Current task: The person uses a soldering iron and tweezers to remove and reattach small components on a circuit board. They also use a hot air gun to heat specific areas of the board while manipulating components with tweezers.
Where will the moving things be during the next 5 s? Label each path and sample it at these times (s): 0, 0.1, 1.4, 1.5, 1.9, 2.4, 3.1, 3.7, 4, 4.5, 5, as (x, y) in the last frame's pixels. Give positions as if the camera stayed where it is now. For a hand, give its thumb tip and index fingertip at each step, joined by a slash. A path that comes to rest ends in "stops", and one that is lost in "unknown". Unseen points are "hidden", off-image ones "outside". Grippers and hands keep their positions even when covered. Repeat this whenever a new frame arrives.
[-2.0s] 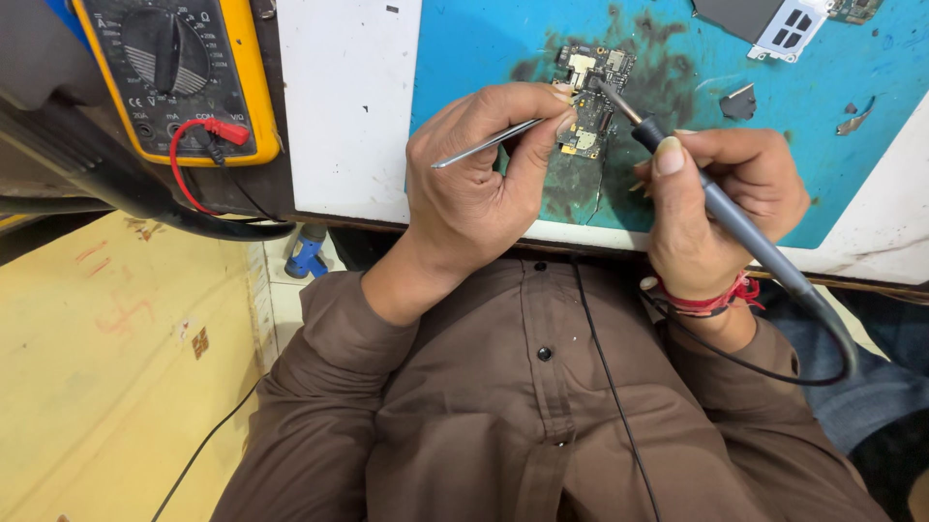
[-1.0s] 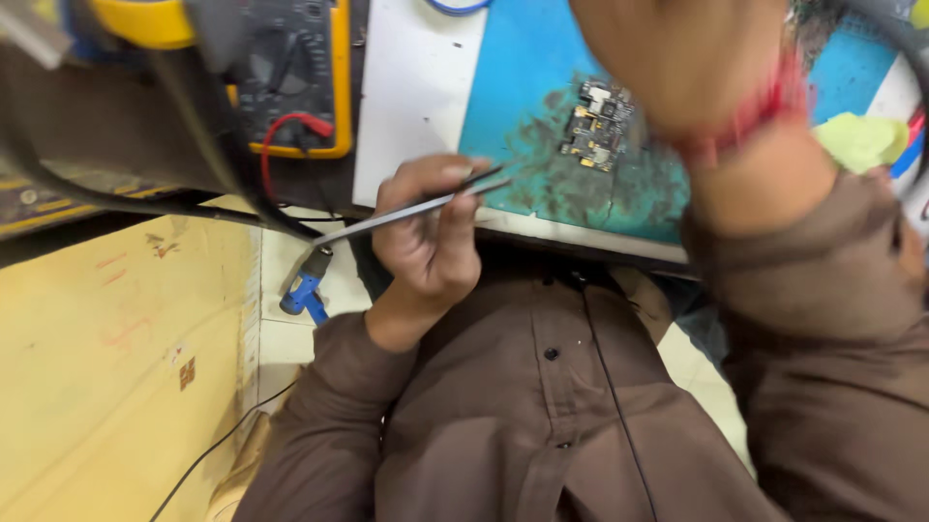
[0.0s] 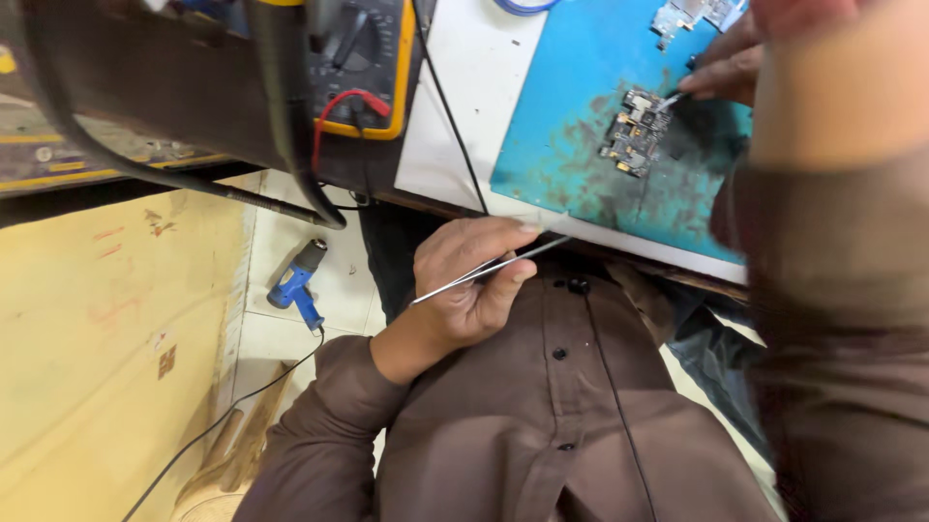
metal tweezers: (491, 268) (506, 263) (734, 238) (720, 223) (707, 199) (696, 235) (784, 223) (771, 207) (777, 197) (755, 181) (749, 184)
small black chip: hidden hidden hidden hidden (639, 132) (675, 159) (675, 159) (675, 159) (684, 149) (650, 132) (651, 129)
left hand: (538, 263)/(528, 230) (550, 260)/(543, 221) (610, 236)/(613, 205) (613, 216)/(617, 180) (621, 195)/(624, 161) (607, 182)/(619, 144) (611, 177)/(601, 137) (646, 218)/(643, 171) (625, 203)/(652, 112) (606, 191)/(636, 111) (607, 188)/(624, 138)

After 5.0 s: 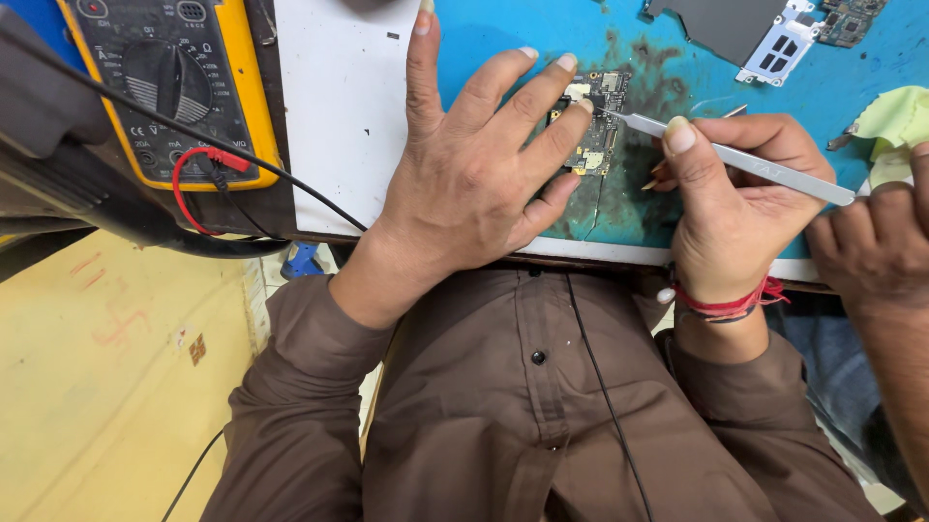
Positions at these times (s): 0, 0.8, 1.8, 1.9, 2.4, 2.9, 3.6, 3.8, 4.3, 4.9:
metal tweezers: (734, 157) (732, 168) (723, 174) (723, 173) (724, 173) (721, 171) (723, 169) (732, 162) (731, 135) (731, 119)
left hand: (555, 178)/(566, 116) (554, 174)/(564, 121) (553, 174)/(563, 118) (552, 174)/(562, 118) (554, 171)/(563, 119) (551, 173)/(560, 121) (552, 174)/(562, 118) (558, 200)/(559, 142) (88, 173)/outside (143, 149)/(75, 132)
right hand: (682, 127)/(702, 135) (684, 135)/(709, 144) (670, 137)/(694, 150) (671, 137)/(694, 149) (671, 135)/(694, 148) (669, 136)/(689, 152) (676, 137)/(701, 151) (693, 132)/(718, 145) (698, 108)/(713, 119) (704, 100)/(708, 84)

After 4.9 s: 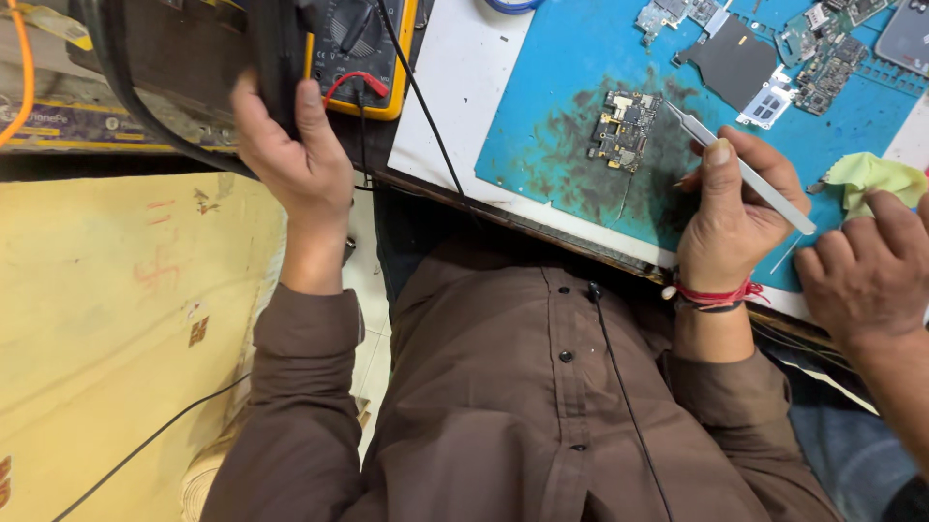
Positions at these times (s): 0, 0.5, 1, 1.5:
metal tweezers: (742, 167) (639, 199) (686, 217) (708, 215)
black and yellow hot air gun: (276, 58) (673, 174) (684, 190) (692, 191)
left hand: (306, 82)/(263, 62) (551, 248)/(550, 176) (211, 59)/(132, 5) (250, 76)/(195, 23)
right hand: (722, 147)/(725, 141) (587, 213)/(595, 213) (599, 206)/(653, 216) (605, 211)/(662, 224)

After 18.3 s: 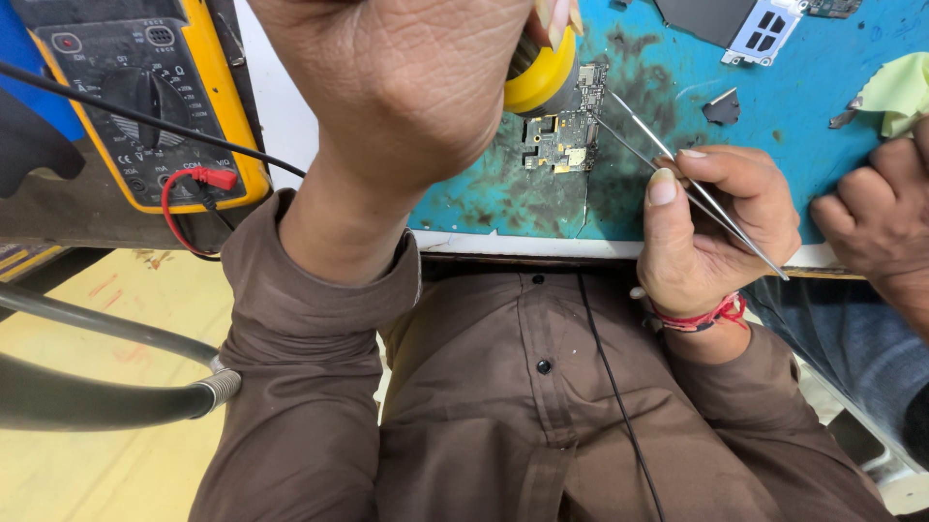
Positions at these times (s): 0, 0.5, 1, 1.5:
left hand: (514, 5)/outside (518, 17)/outside (526, 33)/outside (532, 46)/outside

